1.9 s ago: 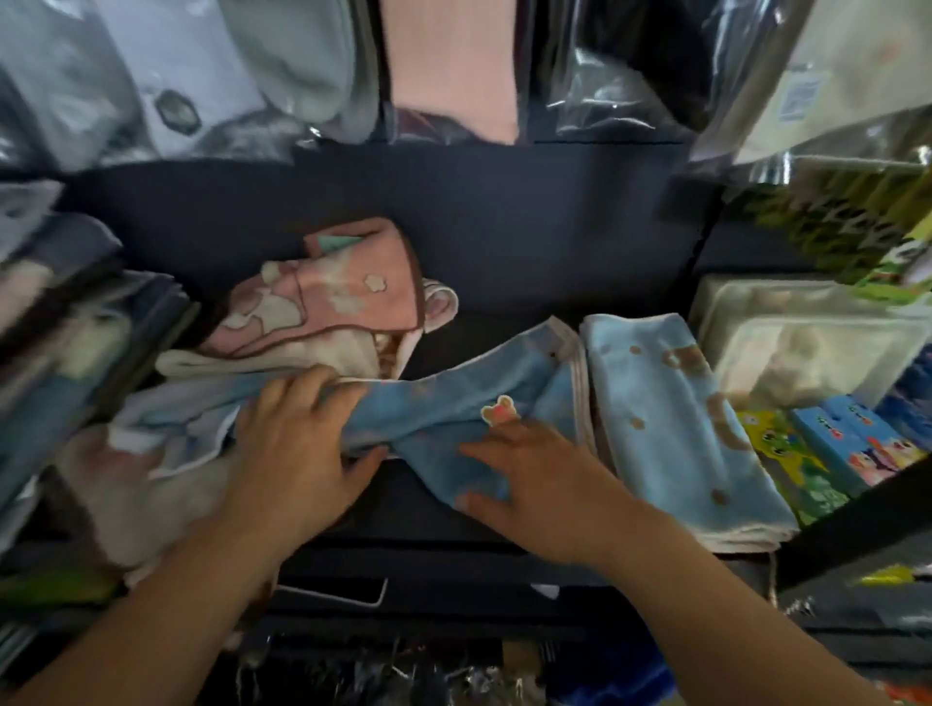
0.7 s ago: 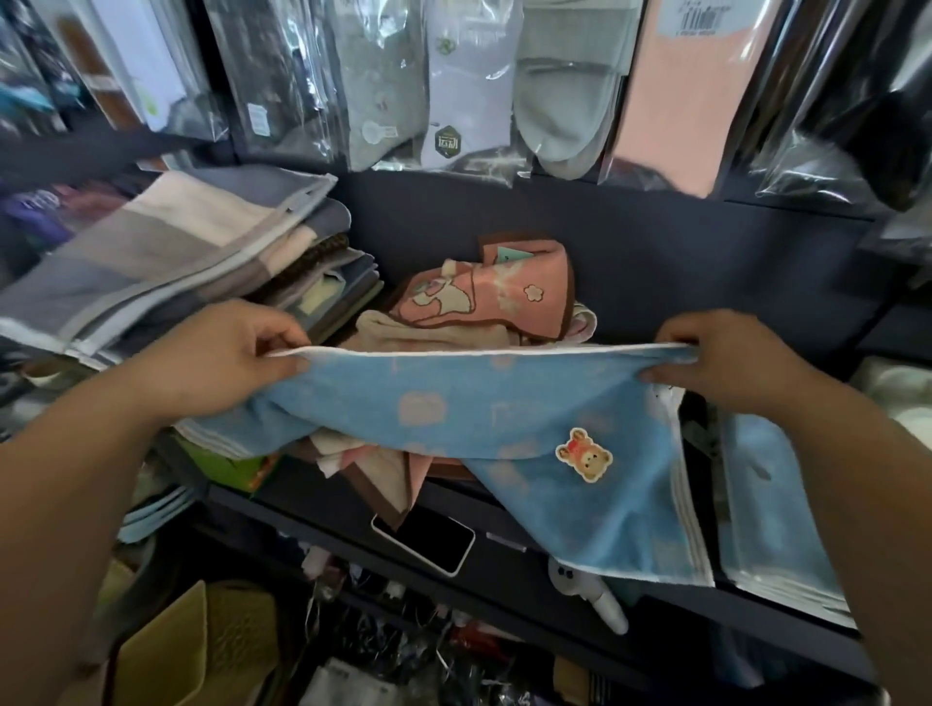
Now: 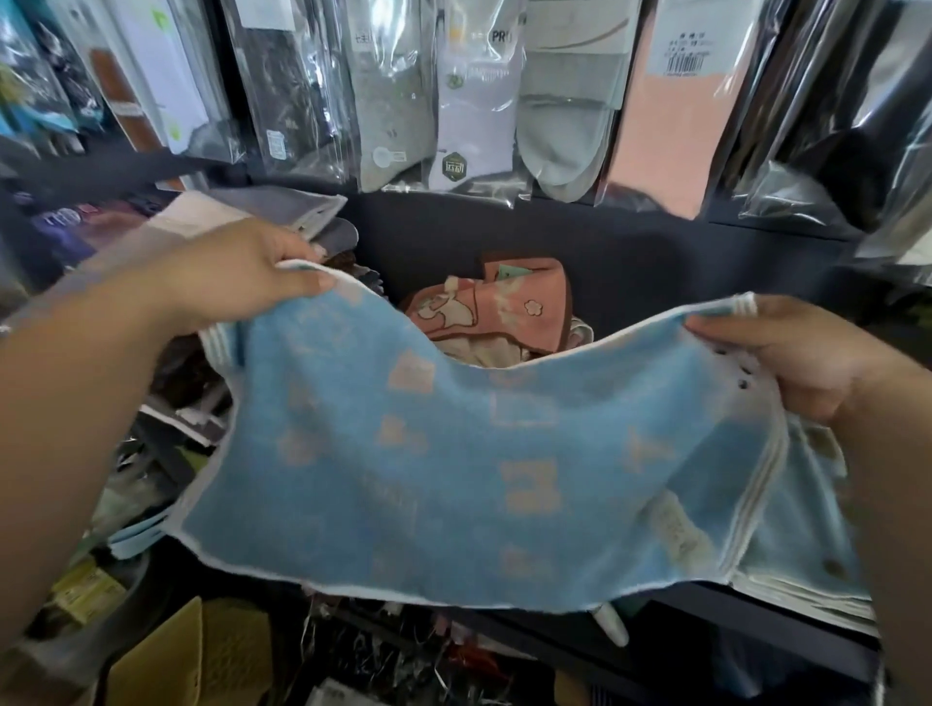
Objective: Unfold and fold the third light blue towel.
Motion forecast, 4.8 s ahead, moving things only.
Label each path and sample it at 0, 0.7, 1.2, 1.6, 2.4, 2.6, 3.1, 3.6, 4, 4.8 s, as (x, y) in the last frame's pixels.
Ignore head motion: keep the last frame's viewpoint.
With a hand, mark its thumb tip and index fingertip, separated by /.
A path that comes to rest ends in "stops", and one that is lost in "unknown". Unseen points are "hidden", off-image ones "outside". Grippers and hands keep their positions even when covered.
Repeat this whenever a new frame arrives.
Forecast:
light blue patterned towel with grey reverse: (481, 473) (468, 438) (466, 444) (486, 446) (420, 429) (428, 416) (534, 396) (551, 416) (554, 439) (545, 455)
left hand: (337, 280)/(325, 296) (308, 371)/(276, 370) (280, 330)/(276, 342) (394, 349)/(393, 359) (225, 380)/(229, 389) (258, 347)/(231, 359) (621, 472)/(611, 473) (650, 480)/(648, 485) (706, 506)/(663, 516) (501, 434)/(471, 386)
right hand: (687, 328)/(665, 333) (481, 446)/(490, 387) (482, 445)/(492, 396) (384, 341)/(362, 326) (355, 237)/(354, 244) (405, 230)/(386, 240) (614, 314)/(600, 315) (645, 380)/(625, 337) (631, 415)/(625, 385) (535, 448)/(555, 399)

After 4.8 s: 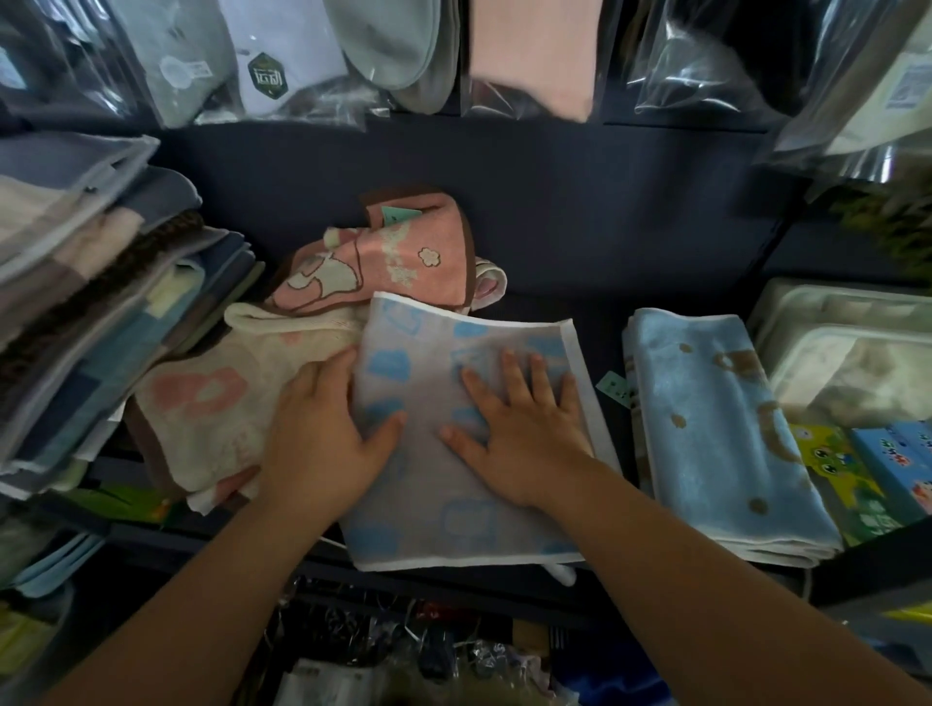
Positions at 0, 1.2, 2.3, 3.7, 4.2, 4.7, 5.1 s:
light blue patterned towel with grey reverse: (459, 429) (417, 441) (515, 450) (521, 468) (525, 465) (520, 459) (486, 475)
left hand: (401, 417)/(363, 363) (331, 436)/(356, 391) (499, 461)/(489, 405) (509, 521)/(494, 435) (523, 495)/(520, 414) (514, 467)/(473, 397) (458, 478)/(438, 408)
right hand: (445, 425)/(466, 361) (433, 368)/(429, 362) (550, 382)/(546, 384) (551, 449)/(578, 390) (576, 474)/(562, 461) (570, 473)/(556, 472) (511, 360)/(534, 326)

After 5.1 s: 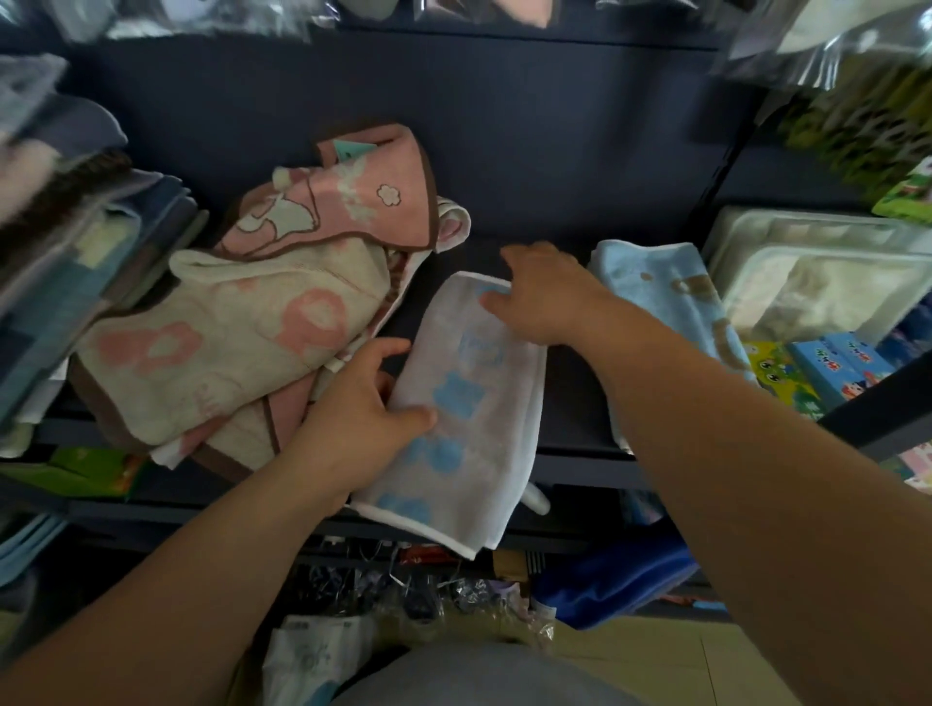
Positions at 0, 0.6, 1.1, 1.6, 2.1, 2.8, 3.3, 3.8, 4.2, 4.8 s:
light blue patterned towel with grey reverse: (463, 408) (450, 315) (444, 330) (437, 334) (427, 337) (404, 363) (340, 334) (448, 347) (400, 349) (459, 282)
left hand: (436, 409)/(412, 344) (370, 331)/(359, 309) (366, 364)/(332, 317) (335, 384)/(347, 366) (365, 332)/(336, 303) (339, 362)/(339, 344) (221, 285)/(214, 256) (432, 306)/(426, 267) (305, 298)/(325, 273) (362, 168)/(384, 165)
right hand: (482, 295)/(503, 262) (551, 210)/(557, 229) (537, 280)/(545, 241) (551, 291)/(541, 298) (419, 341)/(420, 288) (381, 394)/(376, 331) (404, 361)/(410, 335) (459, 393)/(477, 392) (473, 406)/(433, 357) (527, 360)/(553, 358)

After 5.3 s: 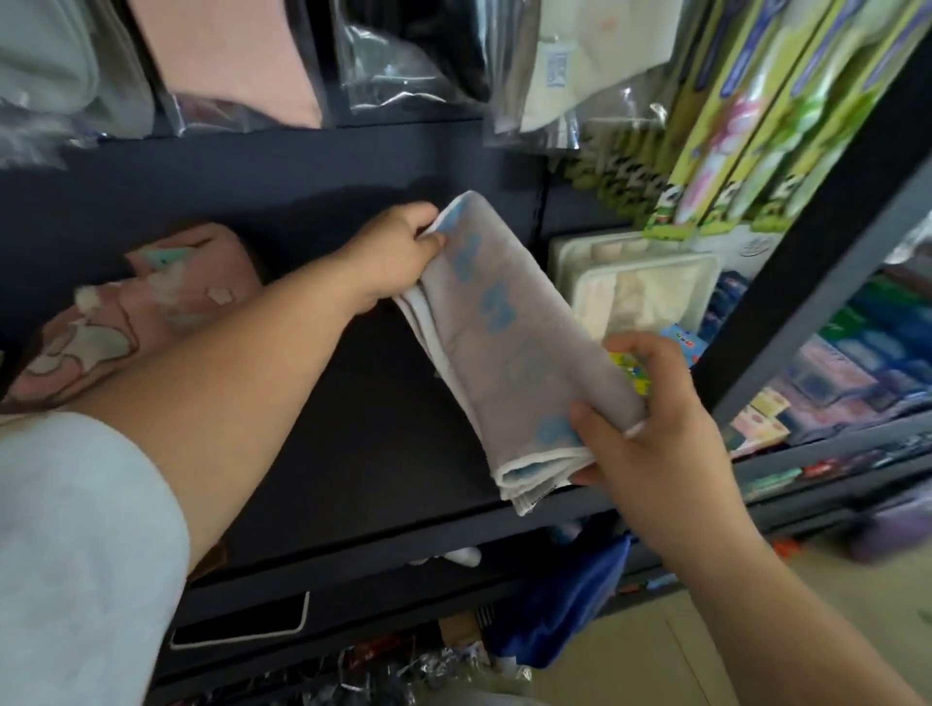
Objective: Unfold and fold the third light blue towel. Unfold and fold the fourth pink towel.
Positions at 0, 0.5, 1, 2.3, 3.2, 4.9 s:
light blue patterned towel with grey reverse: (510, 349) (542, 350) (525, 328) (519, 363) (335, 396) (335, 396)
pink duck towel with brown trim and beige reverse: (138, 313) (138, 313) (138, 313) (138, 313) (42, 407) outside
left hand: (441, 234)/(437, 253) (496, 277)/(476, 284) (459, 248)/(463, 246) (527, 322)/(529, 283) (67, 409)/(63, 364) outside
right hand: (575, 401)/(599, 347) (574, 415)/(603, 423) (531, 398)/(542, 419) (486, 405)/(524, 342) (199, 311)/(203, 293) (392, 176)/(452, 220)

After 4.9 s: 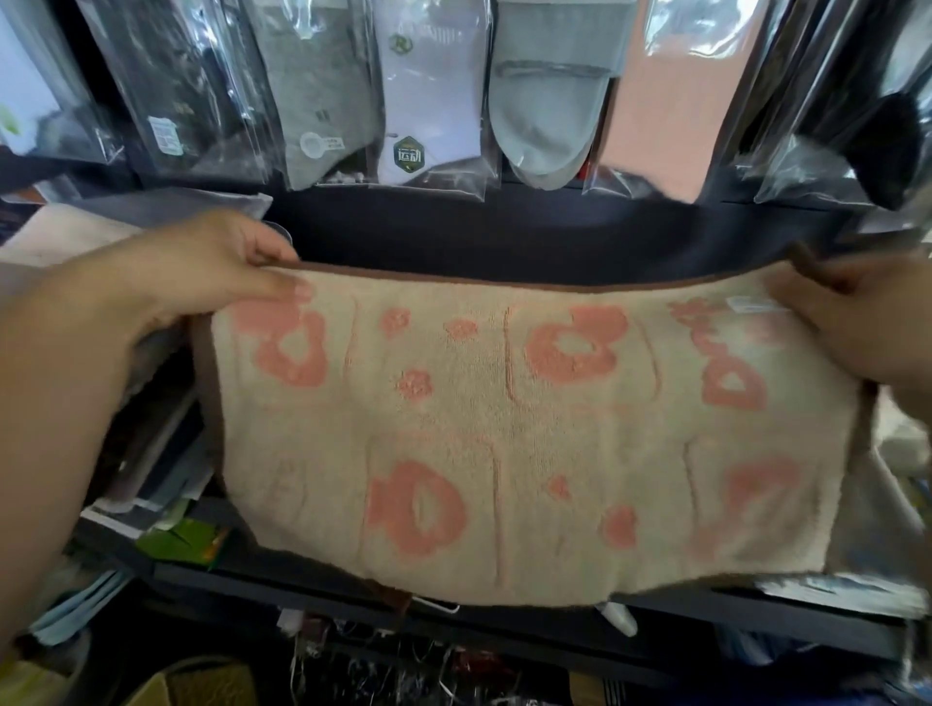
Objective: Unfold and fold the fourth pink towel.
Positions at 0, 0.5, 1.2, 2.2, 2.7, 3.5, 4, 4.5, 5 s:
pink duck towel with brown trim and beige reverse: (524, 429) (482, 458) (485, 460) (491, 465) (494, 464) (452, 453) (510, 452) (585, 478) (585, 475)
left hand: (319, 298)/(306, 296) (343, 387)/(305, 356) (362, 438)/(310, 418) (329, 441)/(301, 434) (322, 448)/(305, 412) (241, 360)/(265, 343) (479, 323)/(509, 301) (612, 429)/(621, 409) (532, 452)/(516, 404)
right hand: (759, 259)/(786, 305) (483, 445)/(492, 379) (476, 484)/(492, 407) (480, 484)/(496, 407) (480, 484)/(494, 408) (404, 489)/(423, 407) (566, 423)/(561, 416) (638, 451)/(635, 453) (671, 454)/(654, 422)

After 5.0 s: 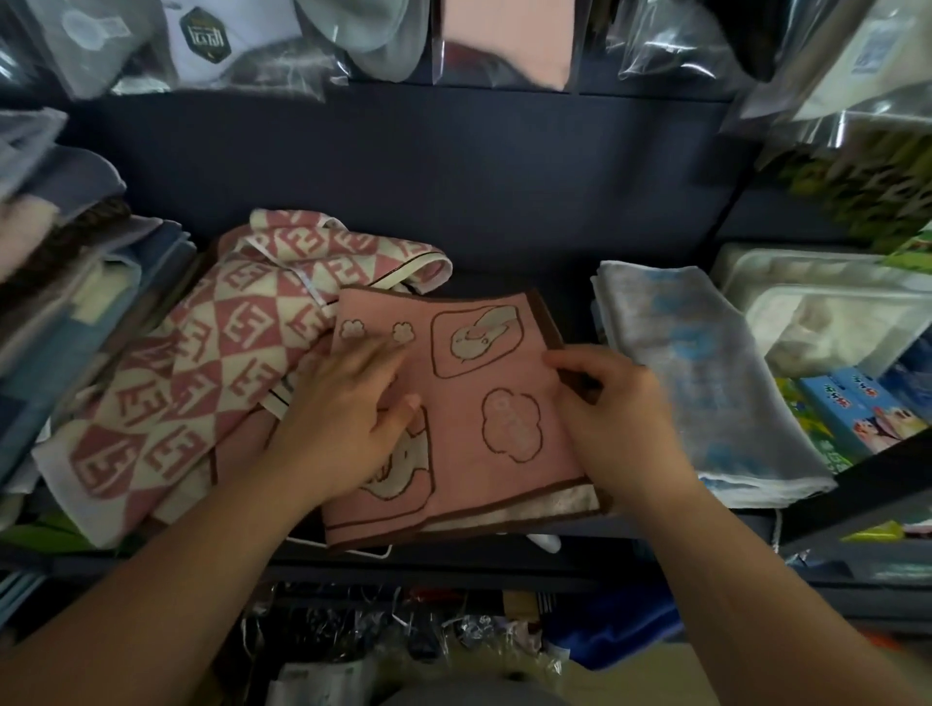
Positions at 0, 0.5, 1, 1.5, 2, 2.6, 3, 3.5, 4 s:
pink duck towel with brown trim and beige reverse: (444, 415) (456, 422) (444, 430) (450, 433) (451, 429) (450, 432) (402, 426) (454, 428) (466, 426)
left hand: (416, 395)/(408, 345) (446, 434)/(427, 360) (423, 455)/(414, 368) (394, 429)/(339, 408) (379, 416)/(366, 408) (369, 404)/(388, 397) (319, 384)/(344, 358) (485, 386)/(492, 357) (530, 417)/(528, 388)
right hand: (562, 380)/(545, 349) (581, 437)/(570, 423) (478, 442)/(499, 375) (465, 434)/(494, 365) (455, 425)/(471, 354) (455, 435)/(461, 368) (402, 426)/(414, 363) (531, 368)/(502, 377) (515, 381)/(494, 375)

